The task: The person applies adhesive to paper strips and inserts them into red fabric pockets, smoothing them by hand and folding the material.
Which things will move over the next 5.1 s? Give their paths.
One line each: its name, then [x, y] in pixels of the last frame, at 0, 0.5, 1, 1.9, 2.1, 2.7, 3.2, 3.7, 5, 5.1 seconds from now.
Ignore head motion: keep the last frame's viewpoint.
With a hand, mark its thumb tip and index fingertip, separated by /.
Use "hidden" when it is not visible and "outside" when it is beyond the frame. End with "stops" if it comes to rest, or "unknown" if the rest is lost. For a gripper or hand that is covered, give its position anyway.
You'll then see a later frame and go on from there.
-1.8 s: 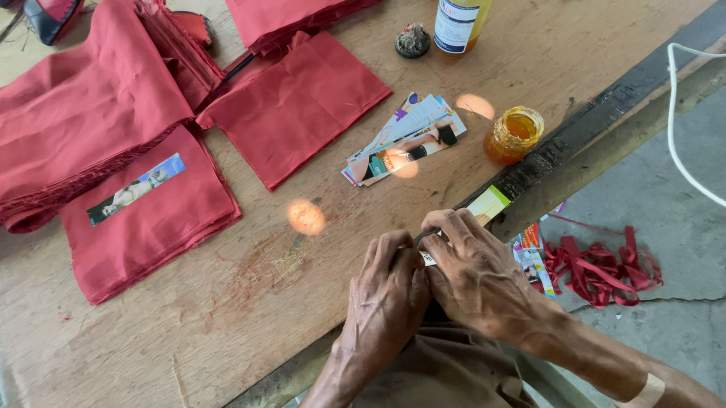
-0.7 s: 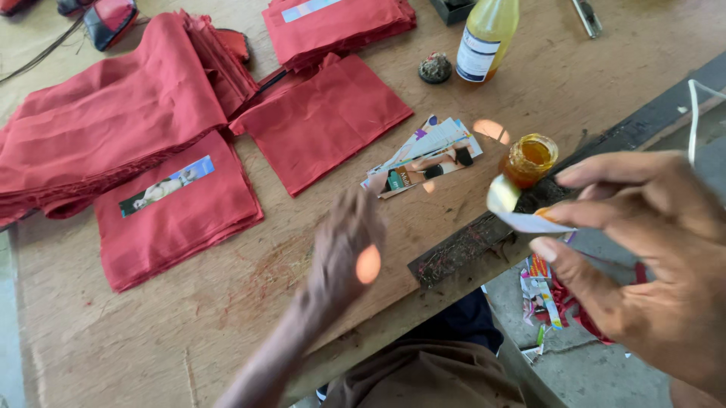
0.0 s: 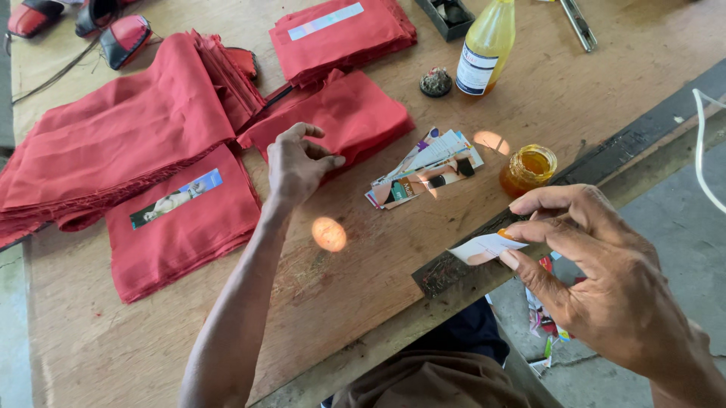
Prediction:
white printed paper strip: [485, 247] [490, 244] [502, 243] [499, 247] [493, 248] [489, 251] [488, 252] [449, 270] [309, 252] [309, 251]
red fabric pocket: [335, 119] [334, 123] [327, 96] [329, 272] [329, 272] [328, 283] [307, 290] stops
left hand: [337, 161]/[321, 137] [320, 141]/[325, 137] [285, 127]/[313, 93] [339, 352]/[360, 308] [352, 353]/[350, 310] [258, 296]/[202, 251] [233, 304]/[189, 272] [370, 312]/[391, 284] [260, 278]/[254, 281] [260, 278]/[254, 281]
right hand: [509, 263]/[513, 231] [512, 259]/[512, 227] [527, 248]/[532, 226] [530, 249]/[539, 237] [523, 249]/[533, 236] [518, 245]/[526, 225] [522, 247]/[531, 226] [505, 242]/[498, 229] [348, 235]/[357, 226] [348, 234]/[356, 226]

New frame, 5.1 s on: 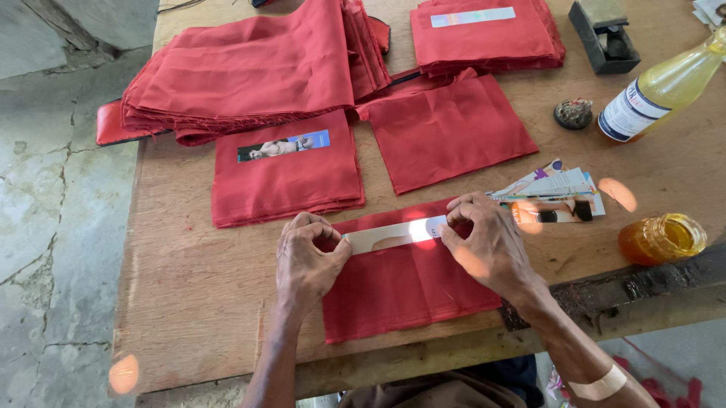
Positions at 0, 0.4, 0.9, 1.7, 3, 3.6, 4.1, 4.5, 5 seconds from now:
white printed paper strip: [396, 235] [396, 237] [396, 238] [333, 243] stops
left hand: [347, 244]/[340, 245] [347, 245]/[339, 246] [347, 246]/[341, 248] [322, 254]/[303, 243] [263, 278]/[210, 241] [242, 273]/[218, 252] [245, 274]/[221, 252] [262, 285]/[222, 251] [259, 289]/[228, 258]
right hand: [442, 232]/[451, 227] [440, 233]/[451, 227] [441, 233]/[450, 228] [477, 268]/[482, 232] [403, 268]/[411, 226] [414, 268]/[428, 225] [420, 267]/[437, 224] [420, 268]/[437, 224] [411, 276]/[428, 230]

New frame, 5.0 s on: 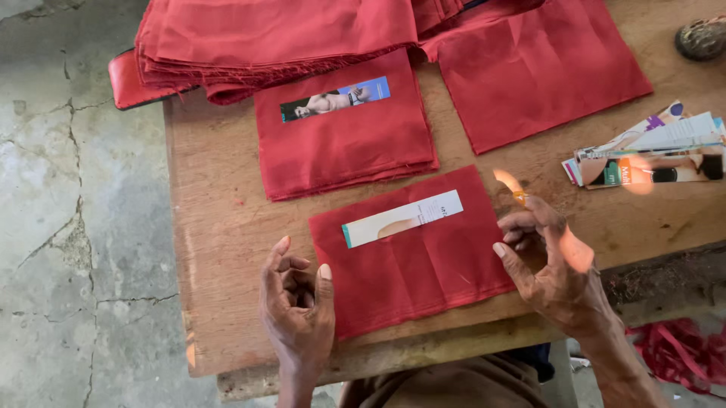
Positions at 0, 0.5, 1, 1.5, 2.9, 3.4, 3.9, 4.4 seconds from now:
white printed paper strip: [403, 219] [403, 219] [403, 219] [400, 224] [399, 226] [443, 207] [393, 233] [393, 233]
red fabric pocket: [411, 252] [411, 252] [411, 252] [411, 256] [413, 259] [431, 239] [397, 268] [402, 270]
left hand: [326, 277]/[288, 246] [308, 278]/[266, 252] [327, 275]/[299, 246] [372, 280]/[340, 236] [375, 281]/[330, 238] [367, 228]/[323, 188] [298, 297]/[287, 258] [315, 234]/[306, 233]
right hand: [501, 252]/[527, 199] [522, 230]/[563, 185] [504, 244]/[559, 183] [393, 263]/[406, 198] [387, 273]/[378, 217] [464, 257]/[482, 182] [459, 248]/[484, 168] [469, 247]/[495, 165]

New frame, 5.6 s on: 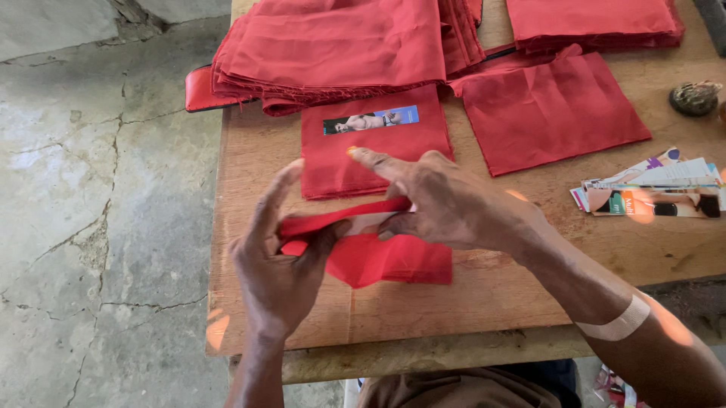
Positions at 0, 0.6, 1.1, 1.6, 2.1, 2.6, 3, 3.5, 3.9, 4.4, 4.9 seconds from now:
white printed paper strip: [365, 222] [374, 195] [447, 164] [449, 165] [451, 167] [407, 230] [393, 231] [393, 231] [387, 237] [397, 232] [378, 108]
red fabric pocket: [369, 240] [377, 212] [423, 202] [425, 191] [418, 191] [409, 273] [388, 266] [388, 266] [387, 274] [389, 272] [381, 142]
left hand: [345, 227]/[292, 164] [318, 241]/[241, 155] [378, 184]/[376, 121] [367, 192]/[383, 169] [351, 180]/[350, 181] [340, 239]/[325, 209] [333, 219]/[287, 168] [411, 166]/[400, 140] [380, 242]/[394, 200] [396, 244]/[399, 216] [333, 127]/[310, 86]
right hand: [382, 239]/[354, 138] [429, 174]/[426, 84] [482, 149]/[515, 50] [456, 201]/[465, 52] [433, 161]/[440, 32] [469, 225]/[459, 143] [484, 200]/[498, 143] [469, 225]/[468, 167] [464, 230]/[478, 161] [450, 252]/[454, 179] [446, 104]/[471, 40]

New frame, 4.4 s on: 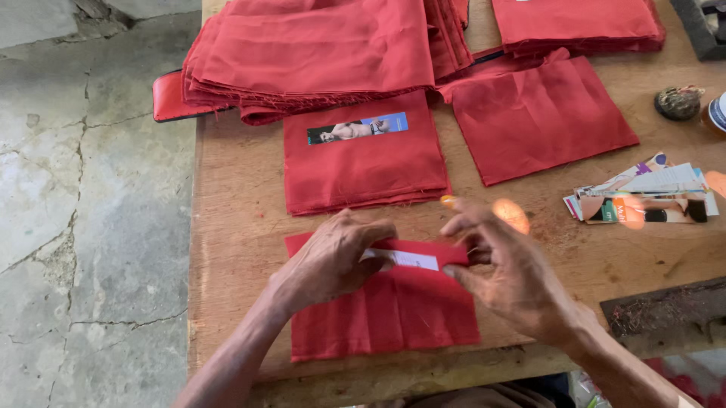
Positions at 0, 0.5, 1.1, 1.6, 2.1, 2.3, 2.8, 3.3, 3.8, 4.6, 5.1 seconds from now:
white printed paper strip: [391, 257] [367, 123] stops
red fabric pocket: [383, 297] [371, 158] [371, 157] [374, 152] stops
small glass jar of amber glue: outside outside outside outside outside outside outside outside outside [656, 261] [661, 266]
long dark metal ruler: [686, 304] [686, 304] [686, 304] [686, 304] [686, 304] [686, 304] [686, 304] outside outside [718, 300] [707, 290]
left hand: [389, 266]/[392, 238] [320, 142]/[294, 98] [327, 142]/[289, 87] [322, 140]/[310, 99] [334, 168]/[325, 146] [330, 169]/[323, 149] [538, 289]/[551, 271] [626, 321]/[636, 280] [591, 328]/[586, 285] [473, 352]/[477, 307] [475, 356]/[484, 296]
right hand: [446, 275]/[449, 200] [437, 118]/[462, 53] [414, 135]/[420, 79] [476, 128]/[498, 72] [512, 131]/[521, 101] [527, 126]/[537, 106] [641, 127]/[671, 92] outside outside [616, 266]/outside [608, 269]/outside

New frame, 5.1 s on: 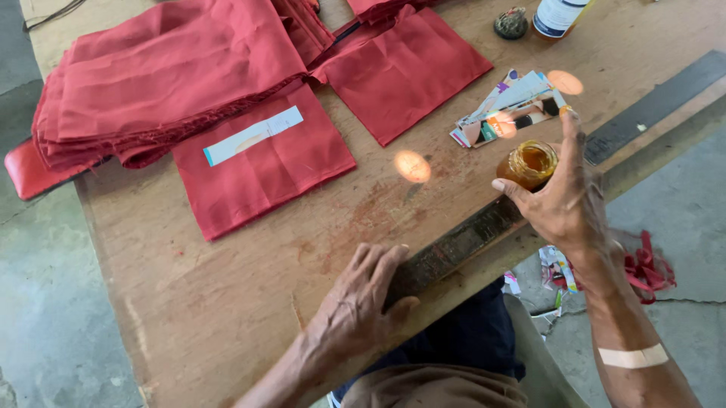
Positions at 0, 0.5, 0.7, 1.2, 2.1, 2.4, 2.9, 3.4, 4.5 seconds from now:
small glass jar of amber glue: [528, 167] [522, 164] [527, 160] [529, 156] [541, 157] [535, 155] [534, 160] [537, 166] [537, 166]
bunch of colorful printed paper strips: [507, 110] [507, 110] [507, 110] [507, 110] [507, 110] [507, 97] [516, 96] [454, 130] [393, 215]
left hand: [414, 303]/[403, 248] [411, 291]/[401, 235] [409, 298]/[395, 236] [404, 298]/[397, 240] [465, 126]/[460, 106] [463, 119]/[461, 122] [497, 106]/[490, 96] [429, 157]/[425, 147] [358, 236]/[359, 210]
right hand: [498, 185]/[573, 111] [492, 181]/[567, 102] [497, 179]/[575, 105] [499, 174]/[579, 101] [510, 176]/[593, 113] [506, 175]/[587, 111] [507, 181]/[584, 119] [548, 171]/[667, 105] [426, 195]/[434, 138]

